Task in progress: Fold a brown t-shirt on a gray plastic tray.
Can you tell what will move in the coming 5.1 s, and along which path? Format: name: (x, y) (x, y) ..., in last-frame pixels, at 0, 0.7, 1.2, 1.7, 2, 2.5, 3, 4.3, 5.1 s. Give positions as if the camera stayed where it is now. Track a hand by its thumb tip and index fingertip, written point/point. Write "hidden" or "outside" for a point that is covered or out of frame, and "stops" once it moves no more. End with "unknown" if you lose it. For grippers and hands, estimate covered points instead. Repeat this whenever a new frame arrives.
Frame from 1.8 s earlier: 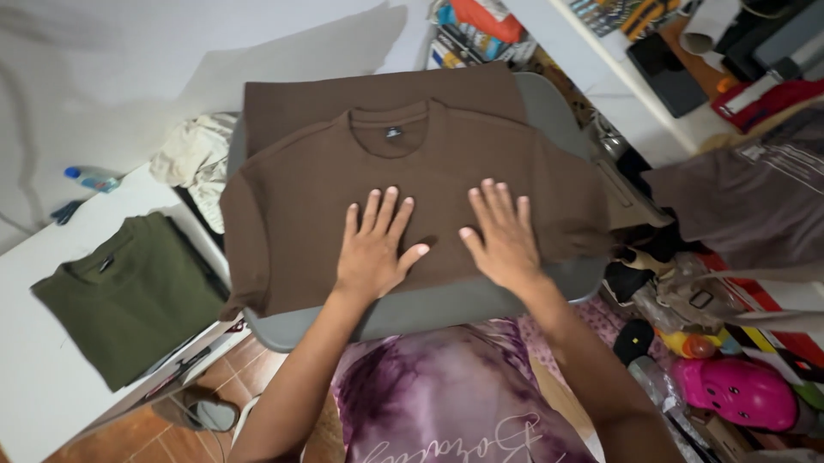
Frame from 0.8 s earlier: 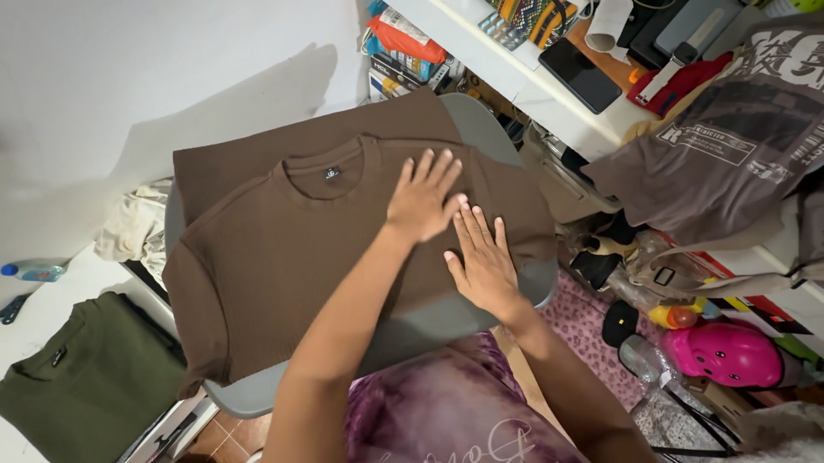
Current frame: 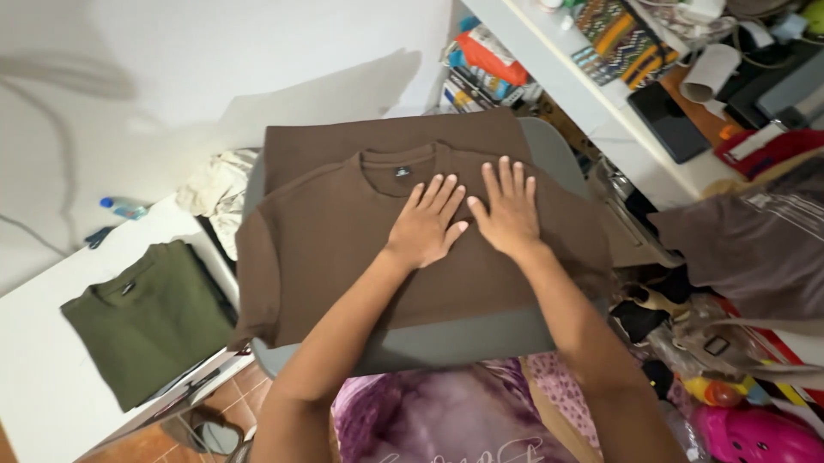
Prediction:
brown t-shirt: (412, 228) (412, 228) (412, 228) (412, 228) (412, 228) (412, 228) (412, 228) (406, 211) (410, 225)
left hand: (465, 230)/(459, 190) (376, 196)/(352, 161) (364, 193)/(351, 160) (331, 214)/(306, 177) (297, 211)/(253, 185) (327, 242)/(305, 208) (339, 283)/(308, 243) (251, 283)/(236, 287) (199, 209)/(214, 215)
right hand: (472, 205)/(489, 169) (392, 204)/(401, 163) (368, 203)/(364, 163) (364, 197)/(353, 168) (366, 194)/(354, 166) (344, 233)/(332, 199) (370, 280)/(358, 240) (548, 248)/(563, 251) (603, 180)/(608, 176)

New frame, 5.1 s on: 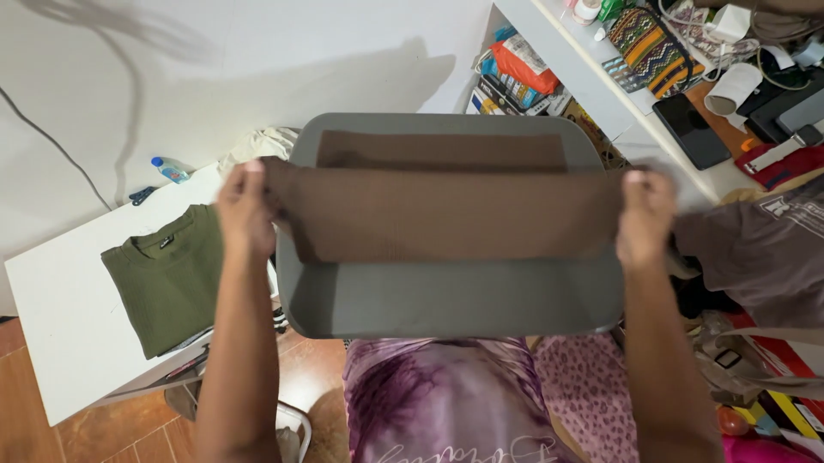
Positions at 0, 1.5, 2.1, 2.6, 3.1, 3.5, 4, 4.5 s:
brown t-shirt: (444, 203) (444, 179) (450, 83) (439, 172) (440, 181) (437, 187) (438, 196) (429, 190)
left hand: (253, 165)/(264, 174) (311, 136)/(320, 136) (271, 71)/(279, 65) (310, 189)/(316, 191) (306, 202)/(313, 201) (301, 221)/(309, 217) (335, 233)/(329, 231) (460, 233)/(452, 233)
right hand: (634, 177)/(639, 175) (570, 149)/(567, 152) (628, 84)/(629, 92) (575, 194)/(566, 195) (585, 208)/(577, 213) (591, 223)/(579, 227) (564, 220)/(557, 214) (493, 132)/(485, 112)

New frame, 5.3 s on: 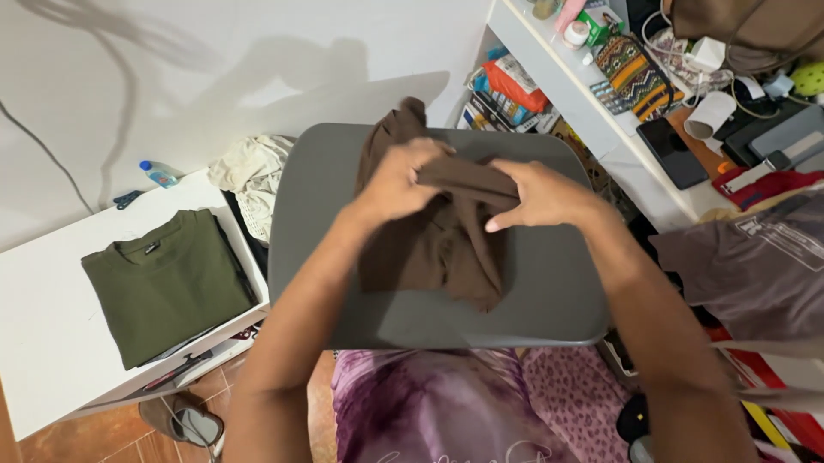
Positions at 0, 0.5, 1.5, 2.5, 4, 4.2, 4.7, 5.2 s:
brown t-shirt: (431, 221) (435, 223) (417, 238) (430, 188) (436, 185) (434, 185) (445, 127) (445, 166)
left hand: (445, 187)/(451, 171) (367, 190)/(355, 175) (390, 174)/(389, 150) (385, 231)/(368, 202) (317, 234)/(327, 208) (320, 243)/(329, 215) (280, 113)/(289, 101) (304, 193)/(317, 174)
right hand: (487, 226)/(481, 181) (537, 162)/(519, 148) (482, 195)/(494, 180) (517, 231)/(523, 216) (570, 246)/(558, 230) (570, 247)/(558, 236) (626, 136)/(614, 129) (584, 199)/(572, 192)

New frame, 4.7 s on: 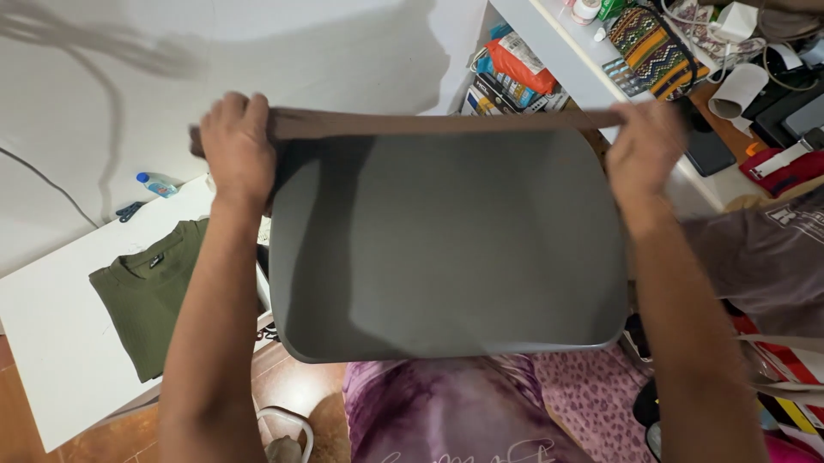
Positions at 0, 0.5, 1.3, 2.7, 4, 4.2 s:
brown t-shirt: (431, 123) (436, 163) (423, 192) (427, 210) (417, 189) (416, 191)
left hand: (256, 122)/(263, 108) (291, 200)/(303, 180) (290, 270)/(305, 243) (283, 318)/(302, 287) (363, 214)/(355, 187) (370, 222)/(354, 187)
right hand: (629, 120)/(615, 113) (586, 187)/(573, 181) (577, 245)/(565, 235) (592, 285)/(577, 273) (537, 202)/(540, 184) (529, 206)/(533, 188)

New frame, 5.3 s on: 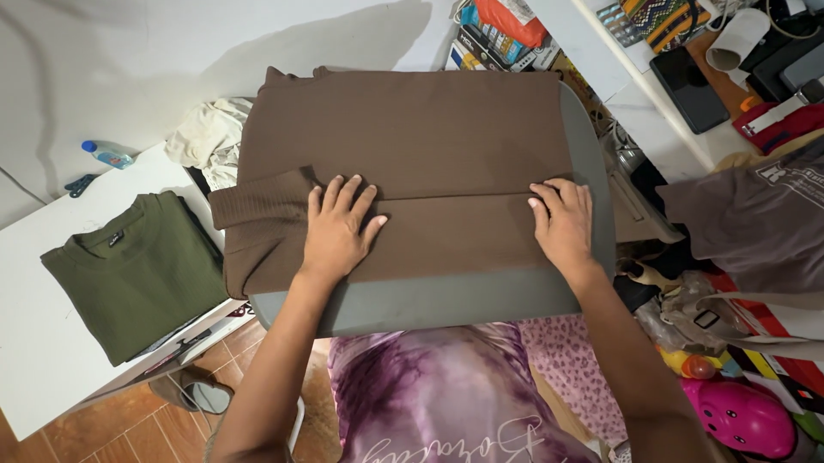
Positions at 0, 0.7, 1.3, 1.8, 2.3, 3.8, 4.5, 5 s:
left hand: (384, 219)/(370, 187) (399, 246)/(385, 194) (362, 247)/(338, 204) (263, 286)/(257, 274) (244, 269)/(253, 271) (183, 255)/(189, 234) (293, 238)/(279, 209) (359, 245)/(332, 193)
right hand: (530, 202)/(532, 190) (489, 229)/(510, 189) (382, 248)/(388, 196) (281, 201)/(274, 154) (282, 175)/(288, 158) (297, 197)/(286, 192) (349, 228)/(324, 230) (379, 221)/(371, 195)

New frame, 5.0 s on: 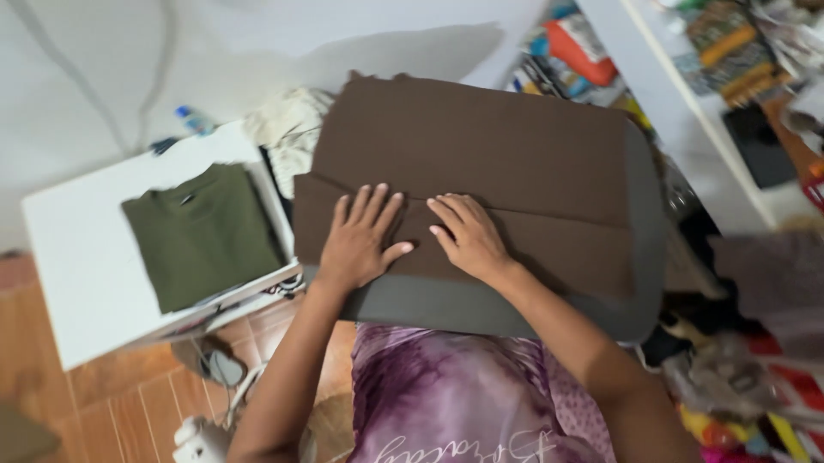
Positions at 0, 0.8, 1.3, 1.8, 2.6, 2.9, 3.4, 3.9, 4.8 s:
brown t-shirt: (470, 186) (465, 191) (465, 192) (468, 202) (469, 212) stops
left hand: (413, 248)/(397, 194) (413, 219)/(408, 197) (414, 229)/(401, 180) (462, 206)/(467, 173) (466, 201)/(466, 158) (430, 193)/(419, 146) (465, 199)/(460, 149) (472, 187)/(468, 143) (447, 206)/(441, 154)
right hand: (434, 228)/(431, 202) (570, 234)/(578, 229) (555, 239)/(576, 216) (493, 216)/(510, 182) (473, 198)/(479, 161) (511, 198)/(527, 162) (476, 191)/(488, 153) (473, 182)/(482, 147) (487, 209)/(500, 170)

